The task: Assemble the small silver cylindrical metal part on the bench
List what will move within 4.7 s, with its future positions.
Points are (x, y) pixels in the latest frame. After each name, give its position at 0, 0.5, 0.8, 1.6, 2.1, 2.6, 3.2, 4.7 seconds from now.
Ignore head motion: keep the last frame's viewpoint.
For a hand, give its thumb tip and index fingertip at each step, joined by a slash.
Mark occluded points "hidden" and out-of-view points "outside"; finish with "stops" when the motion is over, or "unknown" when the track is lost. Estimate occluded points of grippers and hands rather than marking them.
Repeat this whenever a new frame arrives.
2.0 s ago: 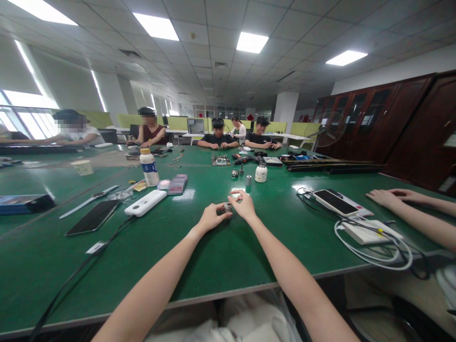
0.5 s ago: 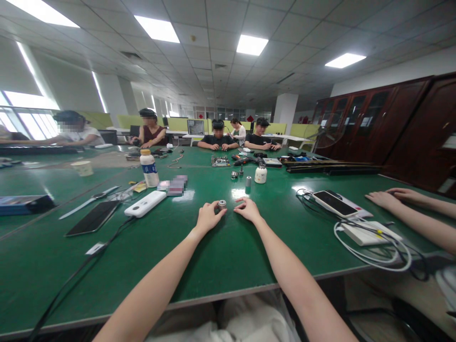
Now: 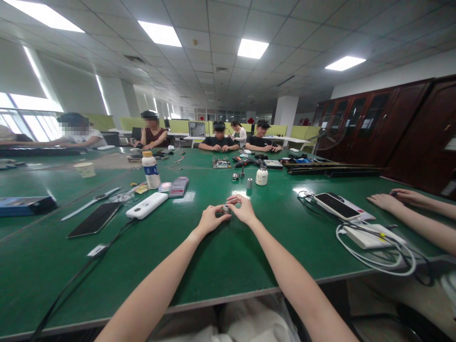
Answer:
right hand: (228, 204)/(228, 201) (228, 206)/(227, 201) (228, 203)/(229, 198) (231, 201)/(231, 197) (236, 212)/(237, 207) (229, 203)/(230, 197) (227, 206)/(228, 200) (242, 211)/(240, 202)

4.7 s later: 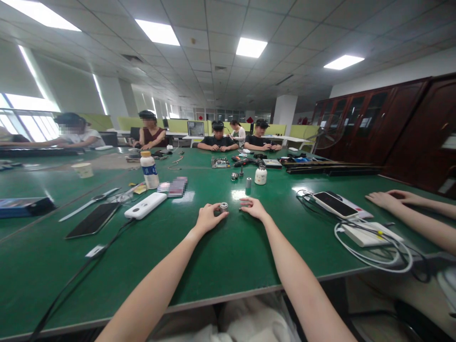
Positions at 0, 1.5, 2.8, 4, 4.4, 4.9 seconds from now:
right hand: (241, 210)/(239, 201) (230, 206)/(226, 199) (235, 210)/(236, 203) (231, 197)/(233, 193) (229, 200)/(230, 194) (229, 200)/(232, 191)

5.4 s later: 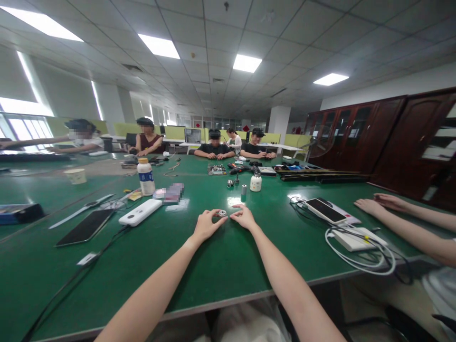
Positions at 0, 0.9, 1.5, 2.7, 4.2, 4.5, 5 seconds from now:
right hand: (231, 218)/(231, 208) (228, 210)/(228, 204) (221, 210)/(219, 206) (223, 209)/(222, 205) (228, 215)/(228, 211) (222, 207)/(221, 203) (219, 212)/(217, 208)

